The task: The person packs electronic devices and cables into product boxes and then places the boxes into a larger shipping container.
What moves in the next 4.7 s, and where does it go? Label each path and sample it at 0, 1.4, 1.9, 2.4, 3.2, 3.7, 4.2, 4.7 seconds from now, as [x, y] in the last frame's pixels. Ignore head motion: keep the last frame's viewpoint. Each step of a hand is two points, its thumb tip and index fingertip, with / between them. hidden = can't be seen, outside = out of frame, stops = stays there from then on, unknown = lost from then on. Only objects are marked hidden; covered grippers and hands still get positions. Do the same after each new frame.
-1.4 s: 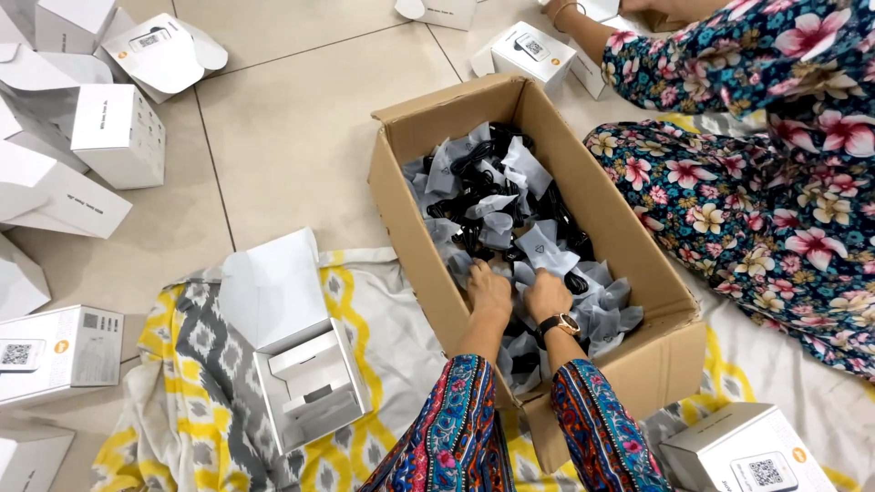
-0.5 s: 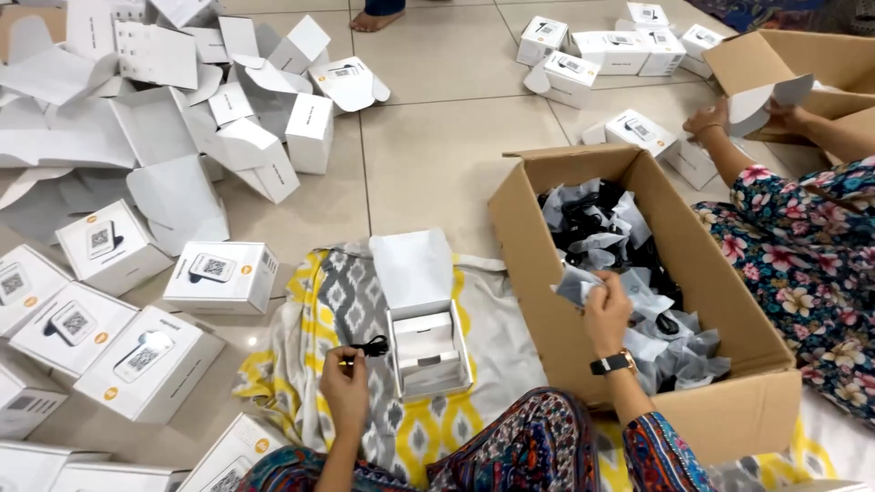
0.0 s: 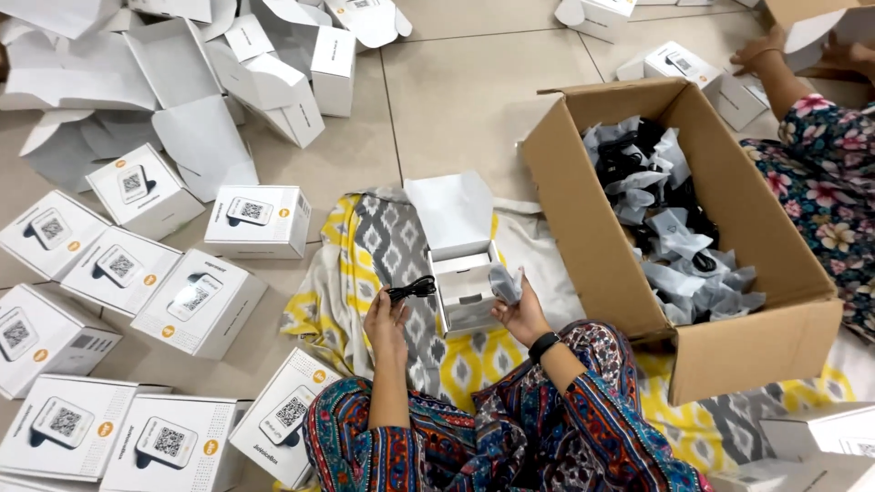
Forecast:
coiled black cable: [413, 288] [441, 279] [459, 277] [459, 277] [459, 277] [466, 282] [479, 279] [498, 277]
plastic-wrapped power adapter: [505, 284] [462, 301] [460, 295] [455, 289] [447, 296] [439, 294] [445, 295] [462, 289]
left hand: [383, 295]/[387, 288] [455, 312]/[447, 286] [458, 313]/[447, 290] [459, 307]/[442, 291] [458, 315]/[440, 278] [459, 301]/[440, 294] [460, 304]/[432, 283] [463, 308]/[457, 286]
right hand: [521, 274]/[500, 284] [463, 317]/[454, 293] [470, 283]/[465, 282] [468, 292]/[455, 285] [453, 288]/[444, 278] [479, 293]/[481, 275] [476, 305]/[479, 291] [476, 308]/[479, 295]

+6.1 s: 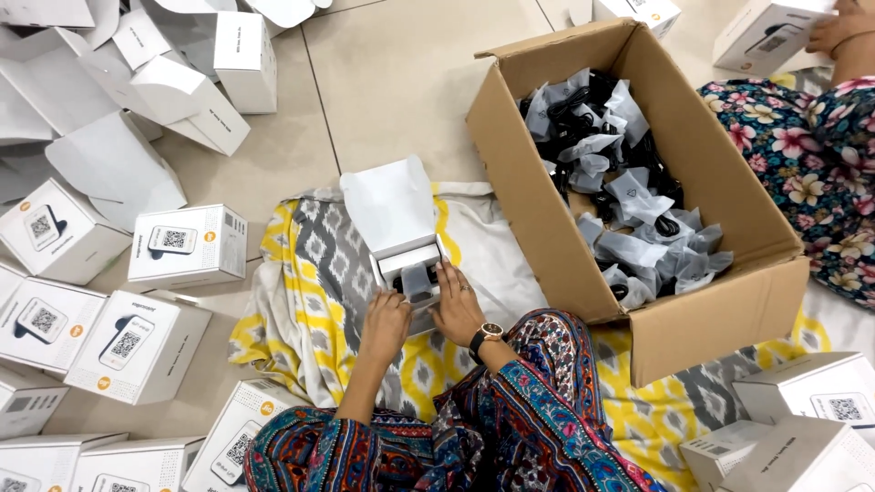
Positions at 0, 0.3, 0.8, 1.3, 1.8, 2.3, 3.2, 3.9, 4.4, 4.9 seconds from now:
left hand: [411, 315]/[410, 310] [411, 312]/[409, 309] [406, 273]/[394, 270] [407, 293]/[401, 259] [414, 293]/[405, 256] [415, 266]/[391, 245] [402, 299]/[380, 274] [404, 306]/[396, 298] [348, 281]/[347, 267] [416, 324]/[392, 321]
right hand: [429, 310]/[438, 265] [427, 313]/[443, 264] [426, 308]/[439, 273] [428, 307]/[435, 268] [430, 309]/[437, 272] [433, 317]/[434, 277] [442, 297]/[463, 277] [457, 275]/[462, 279] [483, 217]/[472, 214] [445, 304]/[467, 279]

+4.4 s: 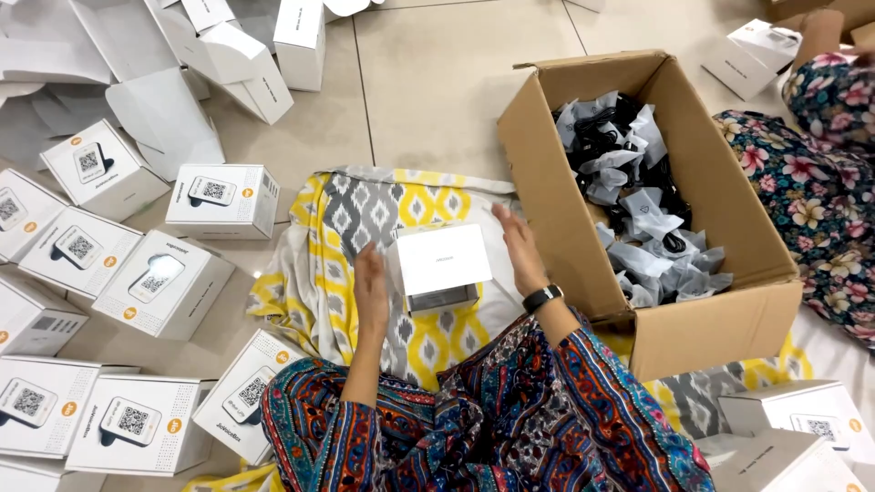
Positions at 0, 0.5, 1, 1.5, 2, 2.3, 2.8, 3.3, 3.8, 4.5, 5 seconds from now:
white product box: [443, 271] [436, 276] [433, 276] [431, 280] [443, 267] [580, 254] outside outside hidden hidden hidden
white product box: [250, 395] [250, 395] [250, 395] [250, 395] [250, 395] [250, 395] [250, 395] [250, 395] [250, 395] [266, 290] [426, 273]
left hand: [375, 256]/[373, 244] [428, 310]/[404, 304] [425, 308]/[411, 306] [437, 322]/[408, 293] [433, 311]/[413, 289] [543, 323]/[519, 270] outside [680, 481]/[679, 417] [264, 354]/[254, 345] [247, 343]/[206, 320] [390, 280]/[365, 256]
right hand: [509, 214]/[497, 212] [457, 295]/[479, 275] [458, 296]/[469, 293] [454, 305]/[473, 287] [462, 298]/[484, 274] [571, 332]/[611, 304] outside outside [301, 355]/[304, 321] [310, 281]/[327, 259] [452, 298]/[435, 292]

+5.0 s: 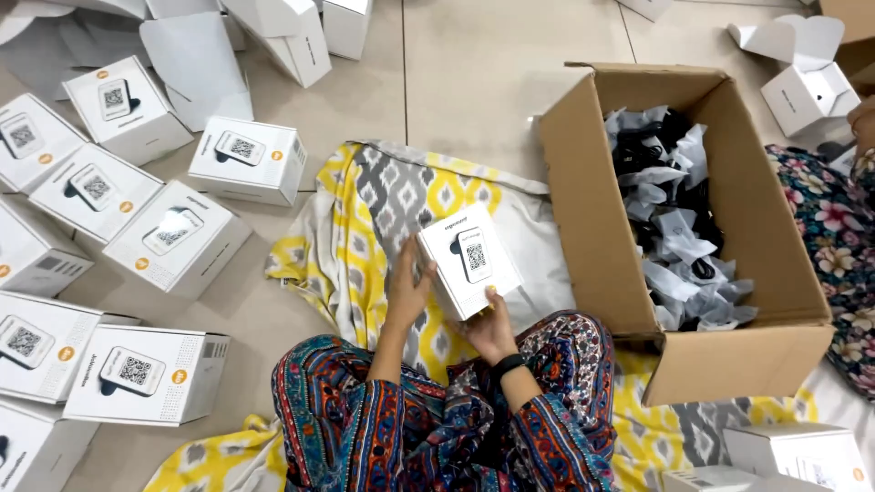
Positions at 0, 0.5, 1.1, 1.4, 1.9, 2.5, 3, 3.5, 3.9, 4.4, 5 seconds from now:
white product box: [469, 261] [454, 275] [465, 265] [460, 256] [473, 255] [484, 263] [473, 258] [473, 255] [470, 252] [468, 257] [466, 258]
left hand: [433, 263]/[410, 235] [386, 269]/[420, 270] [424, 301]/[424, 299] [407, 292]/[416, 302] [457, 294]/[473, 314] [500, 306]/[522, 320] [467, 245]/[460, 207] [467, 273]/[468, 224] [465, 277]/[466, 277] [463, 287]/[465, 282] [464, 263]/[464, 264]
right hand: [491, 290]/[471, 281] [505, 253]/[493, 252] [484, 281]/[465, 283] [489, 257]/[469, 269] [492, 331]/[492, 325] [457, 338]/[464, 316] [450, 339]/[458, 283] [448, 342]/[459, 282] [450, 338]/[463, 293] [450, 335]/[464, 301] [449, 344]/[461, 290]

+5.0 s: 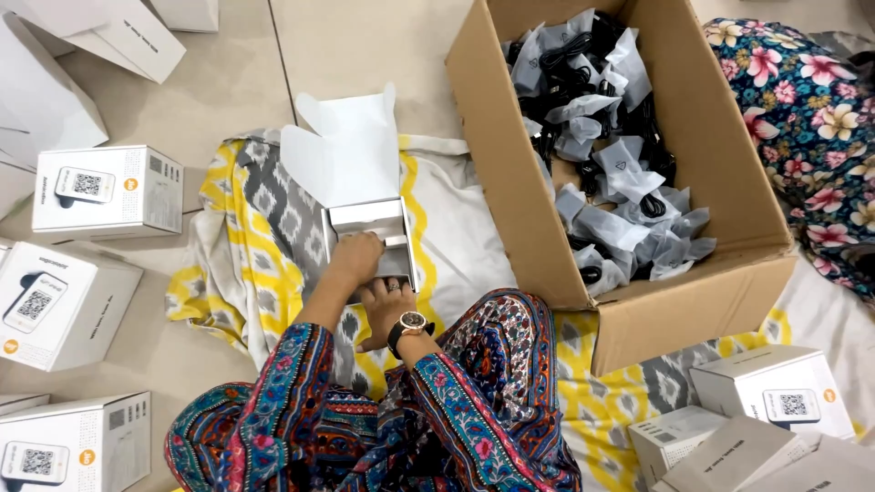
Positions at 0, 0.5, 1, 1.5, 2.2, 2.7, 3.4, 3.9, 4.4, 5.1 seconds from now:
coiled black cable: hidden hidden hidden hidden hidden hidden [551, 127] [437, 222] [370, 240] [370, 240]
plastic-wrapped power adapter: hidden hidden hidden hidden hidden hidden hidden [569, 180] [458, 231] [383, 276]
left hand: [370, 254]/[372, 255] [382, 266]/[379, 267] [377, 246]/[375, 238] [405, 241]/[402, 237] [580, 207]/[573, 199] [567, 178]/[563, 166] [600, 125]/[602, 122] [424, 239]/[425, 220] [369, 277]/[354, 253] [391, 307]/[352, 255]
right hand: [360, 352]/[367, 289] [354, 355]/[363, 288] [356, 354]/[364, 292] [359, 349]/[359, 288] [570, 232]/[588, 199] [567, 219]/[576, 180] [565, 202]/[578, 179] [561, 202]/[590, 179] [465, 250]/[470, 214] [384, 266]/[377, 243]

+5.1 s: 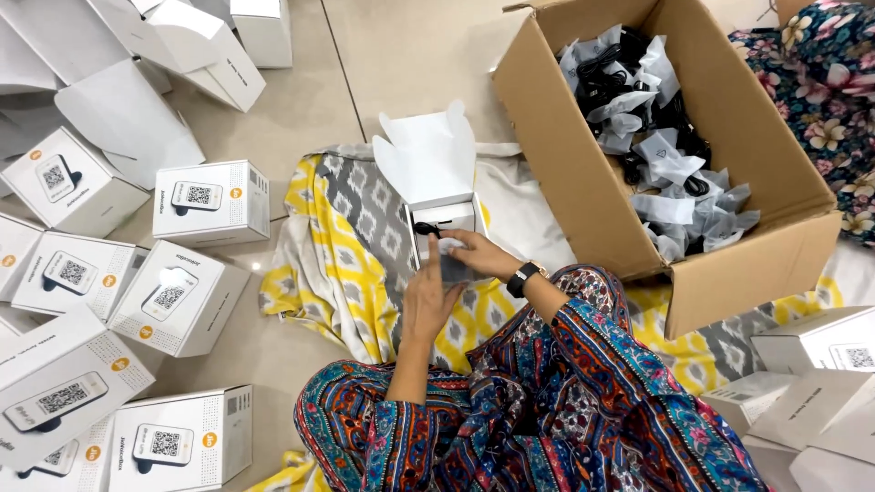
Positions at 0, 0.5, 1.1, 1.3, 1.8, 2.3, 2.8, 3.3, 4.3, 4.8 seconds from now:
plastic-wrapped power adapter: [453, 260] [443, 256] [449, 246] [455, 245] [453, 244] [453, 244] [454, 242] [452, 237] stops
left hand: [464, 285]/[429, 238] [452, 268]/[424, 246] [456, 257]/[435, 235] [453, 261]/[444, 237] [448, 260]/[444, 209] [451, 264]/[444, 235] [441, 247]/[443, 232] [459, 251]/[447, 224] [450, 256]/[445, 257] [443, 264]/[441, 265]
right hand: [450, 252]/[440, 233] [467, 250]/[464, 222] [459, 259]/[460, 218] [456, 262]/[461, 216] [460, 262]/[455, 228] [462, 262]/[459, 225] [460, 263]/[461, 227] [458, 261]/[462, 226] [453, 249]/[450, 236] [435, 253]/[446, 237]

